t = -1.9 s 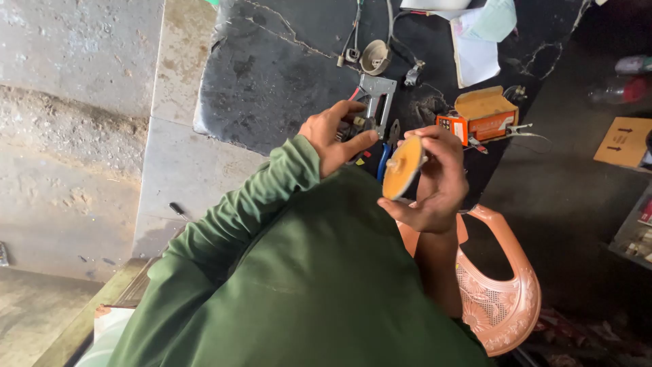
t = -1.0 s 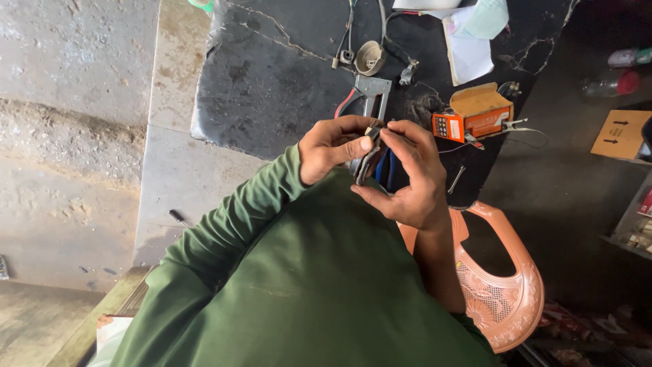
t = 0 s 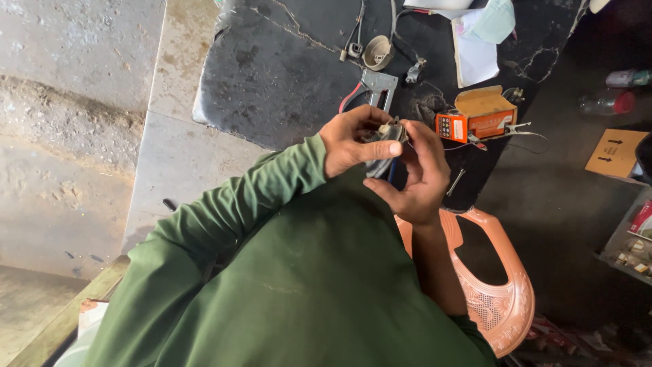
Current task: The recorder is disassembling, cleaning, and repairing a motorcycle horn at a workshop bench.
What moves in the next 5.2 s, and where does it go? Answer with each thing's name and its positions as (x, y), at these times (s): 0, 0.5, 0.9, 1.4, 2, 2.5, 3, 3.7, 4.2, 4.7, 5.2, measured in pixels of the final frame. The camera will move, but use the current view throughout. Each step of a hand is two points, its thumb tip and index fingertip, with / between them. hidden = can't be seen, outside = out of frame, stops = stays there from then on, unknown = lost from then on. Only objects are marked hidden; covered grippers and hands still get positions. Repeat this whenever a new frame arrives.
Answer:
black round horn housing: (383, 146) (389, 161) (414, 181) (488, 228) (517, 228) (432, 180) (429, 174) (433, 175) stops
rusty horn diaphragm disc: (392, 153) (402, 166) (421, 170) (488, 217) (512, 218) hidden hidden hidden hidden hidden hidden
thin grey wire: (545, 143) (545, 143) (545, 143) (545, 143) (545, 143) (545, 143) (545, 143) (545, 149) (552, 149) (542, 146) (539, 157)
left hand: (394, 149)/(392, 124) (405, 153)/(395, 136) (430, 194)/(414, 161) (493, 244)/(488, 212) (503, 235)/(512, 210) (430, 178)/(421, 160) (424, 179)/(429, 163) (420, 182)/(420, 165) (412, 136)/(409, 131) (416, 122)/(404, 127) (414, 148)/(411, 142)
right hand: (364, 181)/(407, 125) (393, 184)/(405, 143) (430, 197)/(431, 171) (484, 241)/(495, 209) (500, 233)/(520, 215) (435, 187)/(435, 178) (429, 172)/(426, 176) (477, 143)/(474, 152) (481, 143)/(479, 154) (466, 150)/(468, 154) (451, 168)/(451, 165)

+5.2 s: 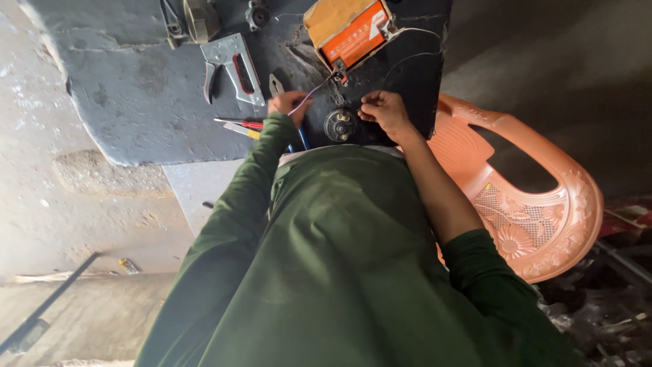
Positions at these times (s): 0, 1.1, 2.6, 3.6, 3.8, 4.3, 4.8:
left hand: (311, 103)/(308, 97) (333, 108)/(330, 106) stops
right hand: (363, 104)/(363, 101) (355, 111)/(359, 108) stops

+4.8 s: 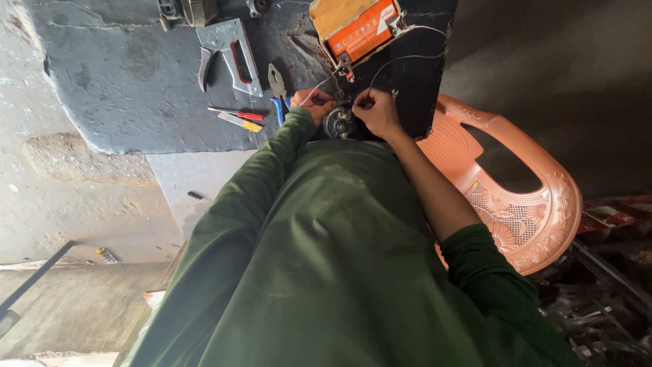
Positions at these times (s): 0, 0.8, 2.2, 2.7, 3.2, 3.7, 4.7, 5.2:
thin grey wire: (412, 56) (417, 64) stops

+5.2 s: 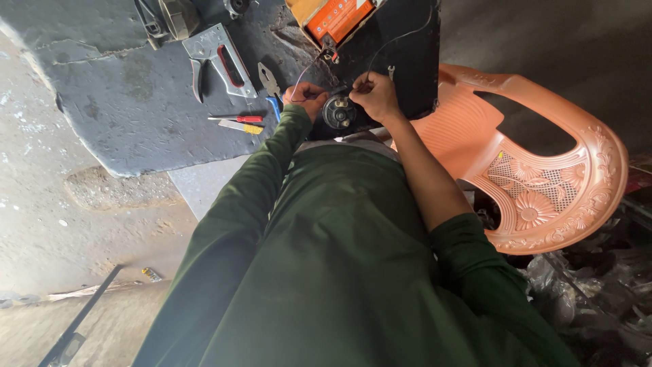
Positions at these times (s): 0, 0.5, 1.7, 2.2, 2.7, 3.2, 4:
black round horn housing: (339, 112) (339, 112) (369, 115) (388, 125) (439, 131) (460, 159) (490, 196)
rusty horn diaphragm disc: hidden hidden (377, 116) (377, 136) (330, 186) (349, 212) (336, 248)
thin pink wire: (303, 73) (296, 73) (221, 158) stops
left hand: (326, 95)/(322, 93) (303, 81)/(299, 80) (361, 114)/(347, 117) (385, 192)/(357, 106) (329, 243)/(348, 137) (357, 268)/(352, 154) (361, 298)/(325, 199)
right hand: (350, 93)/(355, 87) (370, 78)/(385, 64) (361, 157)/(366, 91) (398, 163)/(383, 87) (481, 184)/(423, 85) (501, 234)/(459, 114) (501, 282)/(525, 167)

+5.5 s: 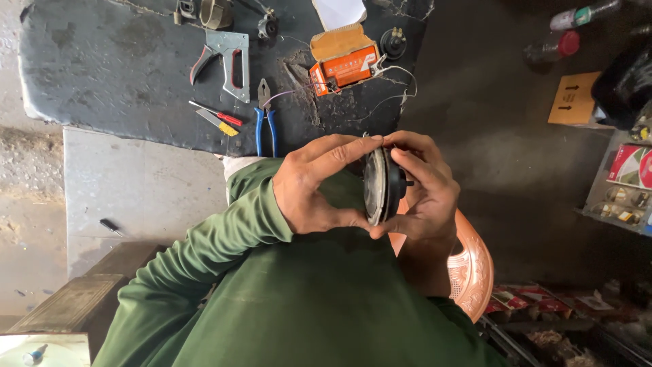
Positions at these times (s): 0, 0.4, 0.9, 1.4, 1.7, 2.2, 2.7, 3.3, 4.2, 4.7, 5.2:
black round horn housing: (390, 186) (385, 182) (367, 167) (358, 170) (360, 167) (365, 156) (429, 169) (436, 188) (363, 129) (349, 144) (313, 155)
rusty horn diaphragm disc: (375, 186) (369, 183) (354, 163) (342, 157) (345, 154) (352, 158) (344, 178) (336, 130) (301, 129) stops
left hand: (369, 232)/(376, 136) (364, 227)/(369, 129) (343, 206)/(361, 115) (338, 203)/(365, 133) (342, 201)/(366, 131) (355, 203)/(352, 117) (340, 228)/(352, 136) (340, 155)/(333, 105) (376, 172)/(402, 107) (360, 176)/(357, 122) (309, 170)/(307, 140)
right hand: (373, 238)/(396, 153) (372, 232)/(385, 145) (338, 211)/(374, 133) (343, 204)/(375, 136) (358, 194)/(384, 130) (357, 186)/(381, 123) (467, 184)/(417, 132) (455, 232)/(436, 151) (392, 135)/(361, 145) (361, 154)/(372, 142) (321, 161)/(328, 153)

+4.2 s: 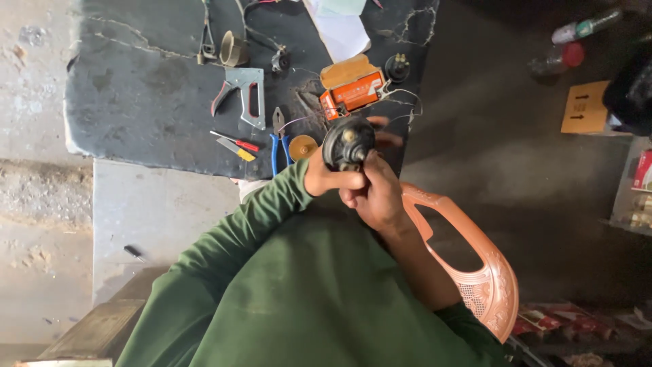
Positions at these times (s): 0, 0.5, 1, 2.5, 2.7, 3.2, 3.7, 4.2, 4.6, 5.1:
black round horn housing: (348, 144) (336, 159) (305, 171) (80, 139) (80, 135) (85, 100) (96, 95) (96, 107) (105, 116) (127, 157)
blue-handled pliers: (279, 136) (279, 136) (279, 136) (204, 173) (199, 164) (204, 134) (162, 118) (194, 143) (205, 157) (213, 161)
left hand: (360, 183)/(383, 121) (347, 188)/(344, 138) (302, 186)/(300, 158) (35, 167)/(117, 117) (37, 161)/(115, 112) (51, 120)/(120, 77) (78, 111)/(124, 72) (72, 118)/(131, 88) (69, 108)/(146, 108) (107, 122)/(170, 153)
right hand: (378, 148)/(350, 159) (348, 167)/(358, 156) (313, 176)/(318, 169) (247, 201)/(230, 172) (250, 178)/(227, 151) (255, 147)/(235, 114) (212, 138)/(199, 97) (229, 153)/(228, 128) (235, 185)/(236, 151) (247, 168)/(244, 147)

